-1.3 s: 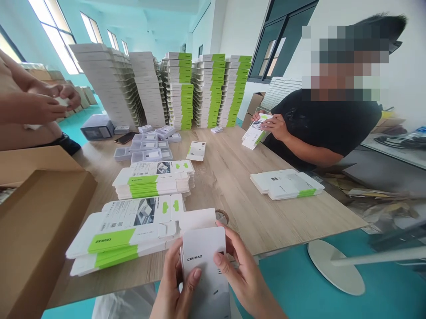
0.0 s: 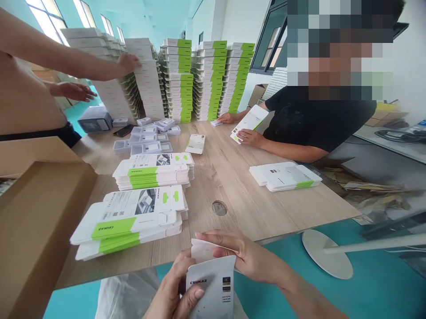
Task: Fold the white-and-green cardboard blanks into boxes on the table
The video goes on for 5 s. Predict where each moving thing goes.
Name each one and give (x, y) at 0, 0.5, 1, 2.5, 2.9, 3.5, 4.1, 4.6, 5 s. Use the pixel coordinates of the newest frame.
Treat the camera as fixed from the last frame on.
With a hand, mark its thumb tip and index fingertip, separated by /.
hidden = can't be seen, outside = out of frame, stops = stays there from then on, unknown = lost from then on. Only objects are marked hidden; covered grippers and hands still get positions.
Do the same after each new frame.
white-and-green cardboard box blank: (213, 288) (214, 312) (216, 310) outside outside (208, 313) (210, 309) (206, 303) (202, 302)
left hand: (199, 292)/(206, 265) outside/(202, 291) outside/(211, 282) outside/(223, 293) outside/(218, 285) (200, 297)/(210, 266) (200, 288)/(205, 267) (199, 281)/(200, 276) (187, 275)/(191, 285)
right hand: (213, 255)/(193, 238) (230, 247)/(195, 268) (240, 259)/(199, 259) (234, 312)/(218, 253) (214, 293)/(228, 289) (225, 258)/(212, 278) (214, 253)/(223, 270) (212, 266)/(210, 278) (208, 271)/(212, 288)

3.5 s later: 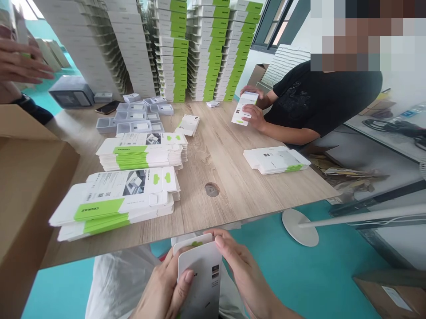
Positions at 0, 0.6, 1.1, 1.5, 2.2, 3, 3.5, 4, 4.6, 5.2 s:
white-and-green cardboard box blank: (199, 282) (200, 277) (196, 271) (191, 272) hidden (204, 209) (198, 206) (196, 198) (212, 222) (192, 220)
left hand: (192, 269)/(201, 241) (191, 261)/(197, 242) (190, 255)/(192, 250) (179, 251)/(183, 258) (180, 236)/(174, 220) (184, 198)/(198, 205) (179, 197)/(190, 198) (181, 198)/(185, 188) (202, 210)/(199, 200) (188, 197)/(189, 196)
right hand: (217, 235)/(203, 252) (206, 230)/(214, 245) (204, 242)/(201, 252) (200, 246)/(203, 260) (233, 232)/(223, 225) (220, 195)/(209, 200) (211, 191)/(201, 196) (219, 177)/(200, 190) (228, 173)/(207, 182) (199, 213)/(196, 203)

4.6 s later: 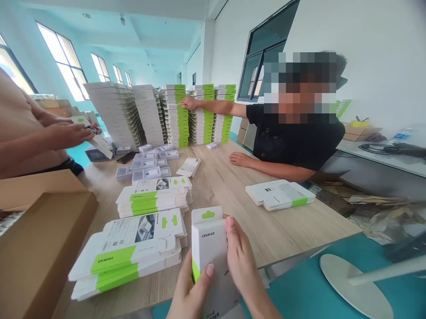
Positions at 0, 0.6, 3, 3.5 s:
white-and-green cardboard box blank: (214, 266) (196, 265) (215, 196) (215, 196)
white-and-green cardboard box blank: (130, 240) (130, 240) (193, 286) (189, 277)
left hand: (206, 255)/(205, 245) (193, 241)/(195, 240) unknown
right hand: (225, 214)/(209, 224) (204, 259)/(202, 248) (195, 237)/(205, 241) (202, 253)/(188, 250)

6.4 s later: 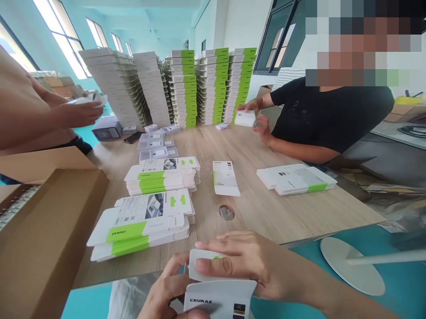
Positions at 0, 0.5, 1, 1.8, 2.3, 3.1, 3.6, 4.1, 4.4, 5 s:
white-and-green cardboard box blank: (220, 297) (230, 304) (229, 309) (226, 314) (223, 304) (213, 280) (214, 289) (216, 294) stops
right hand: (220, 282)/(191, 269) (228, 273)/(218, 264) (210, 272)/(248, 274) (209, 272)/(244, 289) (217, 259)/(215, 248) (227, 245)/(225, 261) (219, 240)/(218, 254) (221, 247)/(217, 251) (210, 253)/(213, 257) (206, 259)/(215, 260)

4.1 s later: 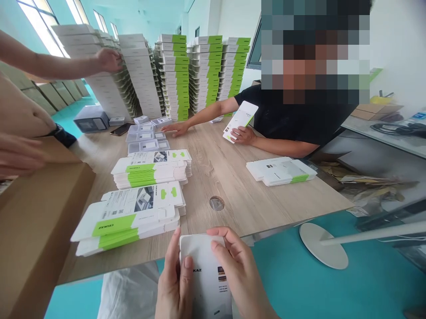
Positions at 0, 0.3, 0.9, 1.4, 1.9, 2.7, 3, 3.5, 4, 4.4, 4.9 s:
white-and-green cardboard box blank: (205, 277) (204, 277) (206, 273) (200, 259) (201, 249) (205, 233) (202, 230) (202, 222) (207, 226) (213, 229) (214, 228)
left hand: (185, 254)/(181, 231) (192, 258)/(190, 245) (198, 258)/(195, 244) (201, 272)/(194, 254) (196, 259)/(191, 234) (202, 244)/(194, 223) (199, 240)/(190, 218) (199, 235)/(193, 214) (184, 224)/(183, 224) (189, 224)/(185, 218) (201, 218)/(201, 219)
right hand: (210, 235)/(206, 239) (200, 241)/(202, 245) (196, 247)/(204, 247) (216, 238)/(213, 243) (225, 241)/(224, 231) (212, 233)/(202, 230) (222, 212)/(220, 215) (220, 208)/(218, 212) (224, 214)/(224, 219) (234, 214)/(232, 215) (224, 214)/(218, 217)

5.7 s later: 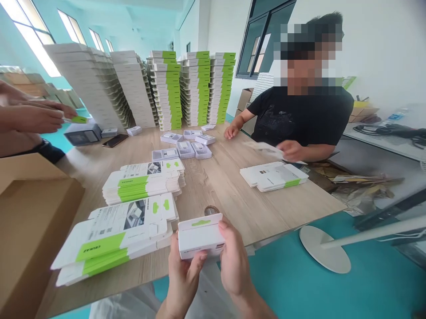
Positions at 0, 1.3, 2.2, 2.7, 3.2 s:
white-and-green cardboard box blank: (201, 239) (206, 195) (198, 185) stops
white-and-green cardboard box blank: (118, 227) (105, 233) (149, 253) (183, 269) (179, 275)
left hand: (199, 246)/(193, 231) (150, 237)/(146, 222) unknown
right hand: (220, 215)/(204, 214) (225, 196)/(228, 194) unknown

